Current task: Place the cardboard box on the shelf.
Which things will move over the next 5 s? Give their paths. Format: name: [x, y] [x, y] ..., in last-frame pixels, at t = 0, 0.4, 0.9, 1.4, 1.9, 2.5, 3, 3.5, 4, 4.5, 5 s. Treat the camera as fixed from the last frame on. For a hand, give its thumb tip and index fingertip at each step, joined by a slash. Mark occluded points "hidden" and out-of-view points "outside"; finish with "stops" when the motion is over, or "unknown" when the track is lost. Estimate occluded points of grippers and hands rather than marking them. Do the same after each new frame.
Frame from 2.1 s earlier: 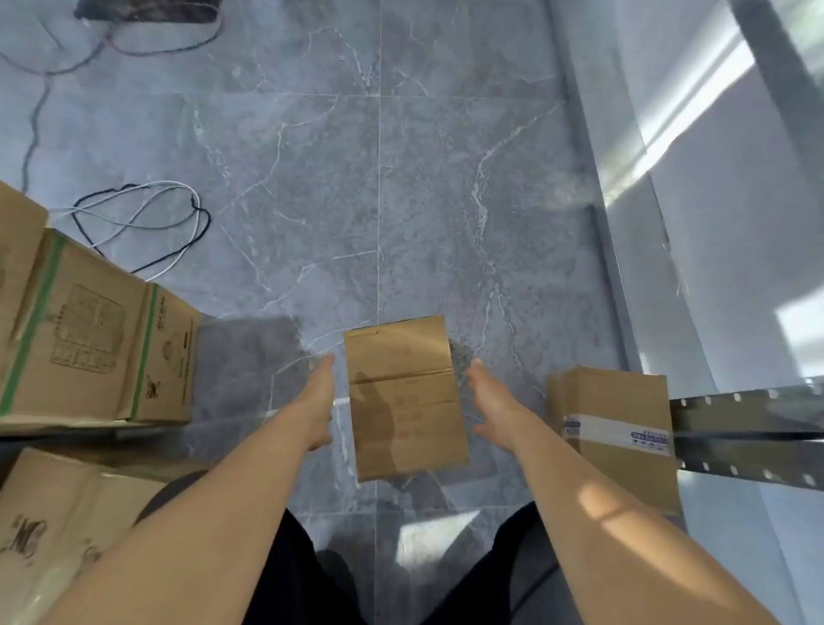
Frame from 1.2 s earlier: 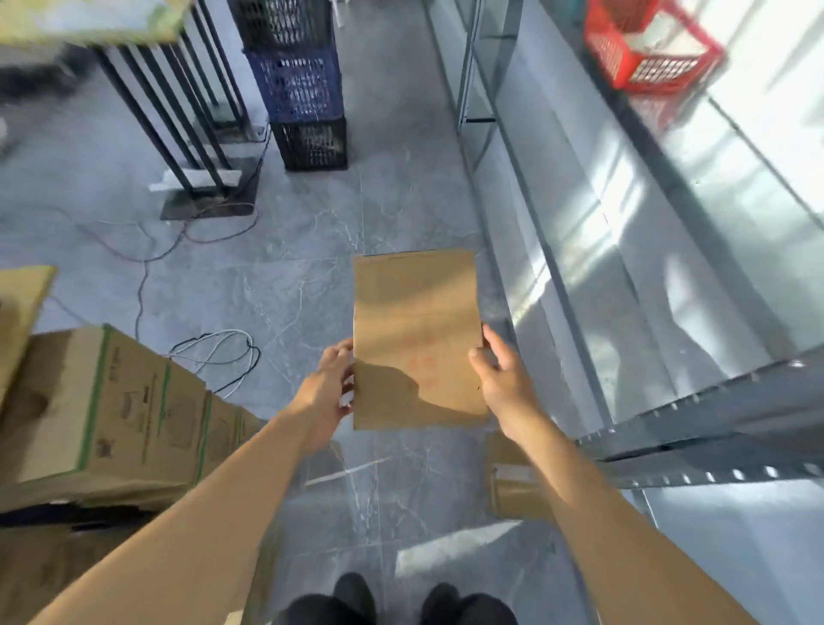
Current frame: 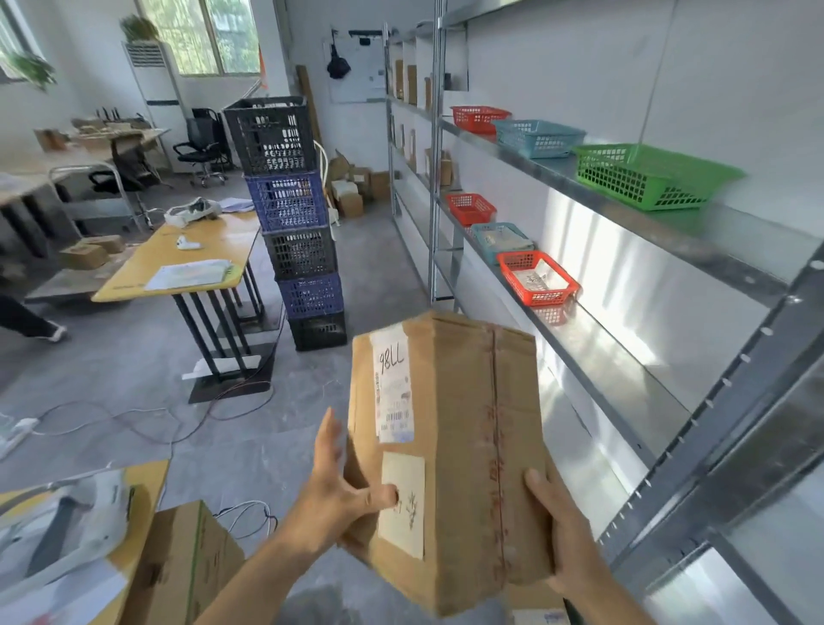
cardboard box marked 7786: [447, 457] [430, 428] [429, 445] [419, 415] [448, 420] [499, 361] [598, 374] outside hidden hidden hidden
left hand: [402, 499]/[367, 414] [384, 496]/[377, 425] [374, 528]/[369, 424] [338, 418]/[350, 400] [363, 428]/[356, 367] [470, 437]/[453, 360] [567, 475]/[558, 376] outside unknown
right hand: [507, 487]/[495, 439] [507, 420]/[492, 382] [502, 379]/[502, 338] [498, 400]/[495, 370] [533, 415]/[531, 377] [581, 432]/[576, 391] [717, 500]/[723, 443] unknown

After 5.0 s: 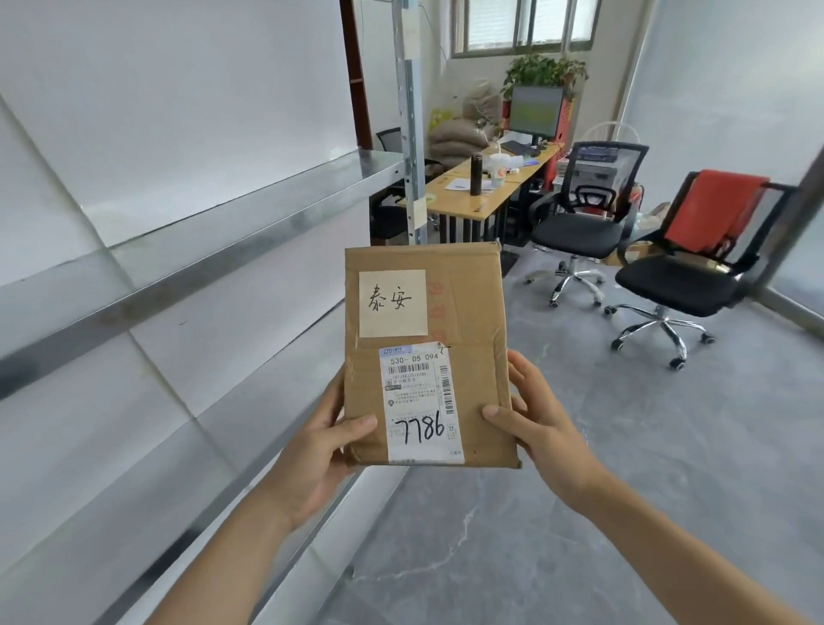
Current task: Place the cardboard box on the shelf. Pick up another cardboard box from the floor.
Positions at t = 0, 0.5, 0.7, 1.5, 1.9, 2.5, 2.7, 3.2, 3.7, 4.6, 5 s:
cardboard box marked 7786: [429, 356] [436, 348] [431, 345] [371, 356] [367, 355] [353, 342] [345, 339] [345, 324] [345, 324] hidden hidden
left hand: [379, 423]/[375, 360] [407, 349]/[405, 309] [423, 332]/[417, 297] [350, 307]/[350, 298] [333, 299]/[333, 297] [344, 288]/[336, 284] [343, 278]/[344, 277] [302, 292]/[306, 297] outside unknown
right hand: [481, 405]/[490, 347] [488, 335]/[490, 319] [500, 309]/[499, 297] [414, 288]/[413, 275] [392, 291]/[398, 271] [388, 277]/[394, 266] [392, 272]/[389, 258] [392, 253]/[380, 251] [227, 384]/[188, 418] unknown

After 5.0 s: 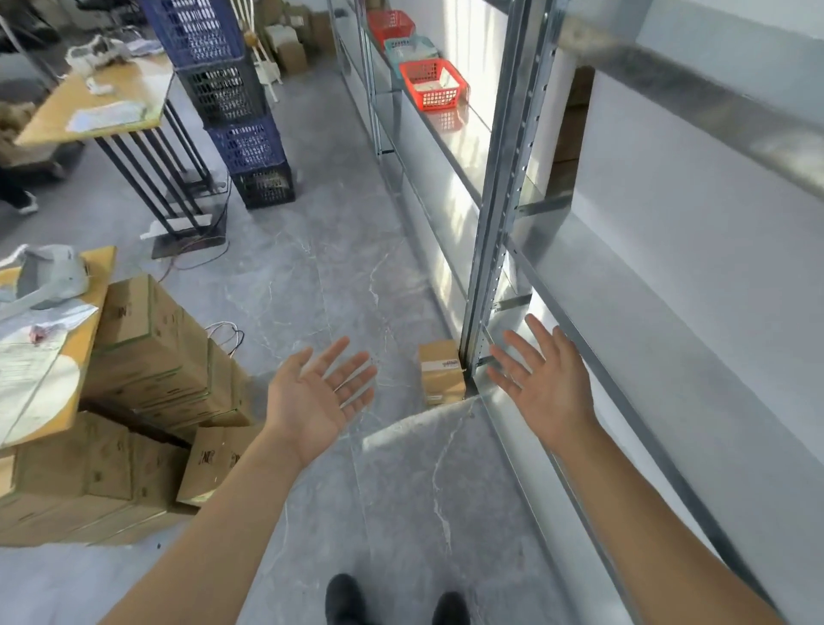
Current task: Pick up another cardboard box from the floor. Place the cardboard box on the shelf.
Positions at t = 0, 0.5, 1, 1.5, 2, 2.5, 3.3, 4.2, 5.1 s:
cardboard box with white printed tape: [442, 371] [442, 371] [442, 371] [442, 371] [442, 371] [428, 359] [339, 231] [346, 147] [344, 143]
left hand: [316, 352]/[350, 346] [311, 266]/[335, 267] [361, 283]/[374, 287] [399, 330]/[402, 336] [411, 352]/[410, 361] [410, 354]/[418, 357] [301, 235]/[302, 235] [306, 147]/[320, 135] [326, 157]/[313, 134]
right hand: [550, 329]/[525, 317] [469, 251]/[458, 255] [458, 272]/[450, 278] [452, 336]/[446, 337] [455, 352]/[453, 363] [441, 345]/[438, 349] [355, 227]/[362, 204] [349, 143]/[359, 126] [376, 117]/[396, 95]

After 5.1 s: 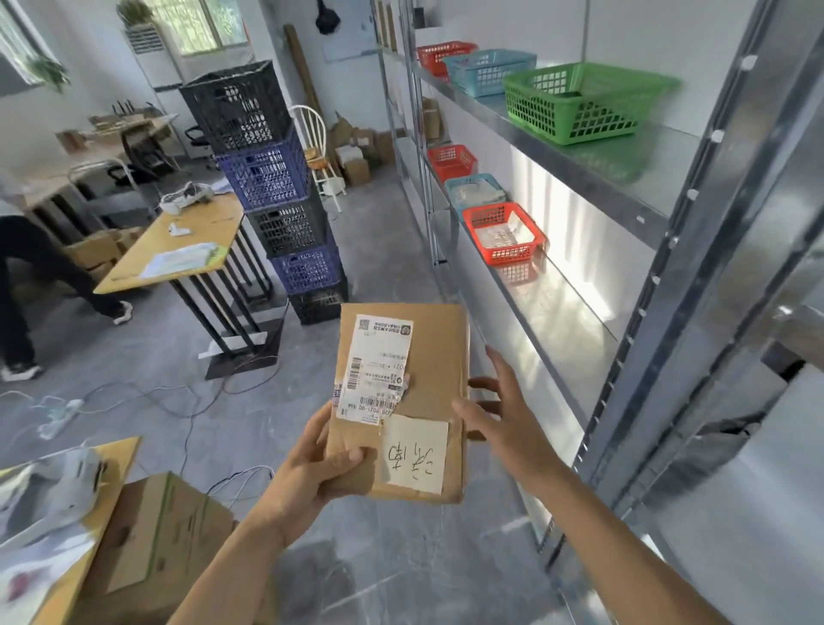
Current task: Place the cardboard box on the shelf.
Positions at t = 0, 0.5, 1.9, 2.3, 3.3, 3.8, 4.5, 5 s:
cardboard box with white printed tape: [399, 401] [414, 366] [431, 282] outside hidden hidden hidden hidden
left hand: [371, 461]/[356, 401] [352, 393]/[345, 371] [357, 319]/[372, 261] [534, 502]/[621, 399] unknown
right hand: [447, 399]/[475, 346] [496, 351]/[506, 332] [462, 356]/[522, 264] outside unknown

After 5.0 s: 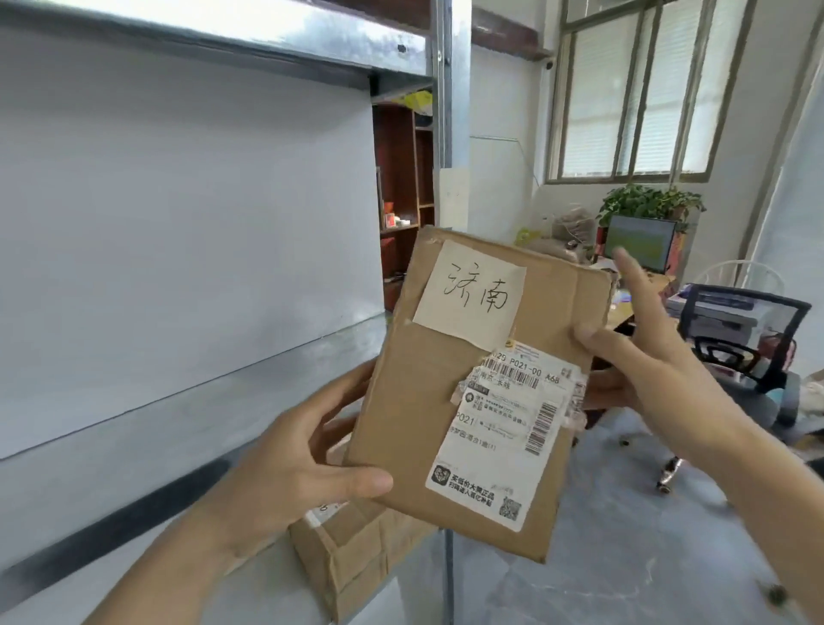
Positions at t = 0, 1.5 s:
cardboard box with white printed tape: [479, 390] [374, 310]
left hand: [395, 491]/[391, 364] [300, 312]/[288, 297]
right hand: [578, 330]/[600, 246] [411, 301]/[404, 264]

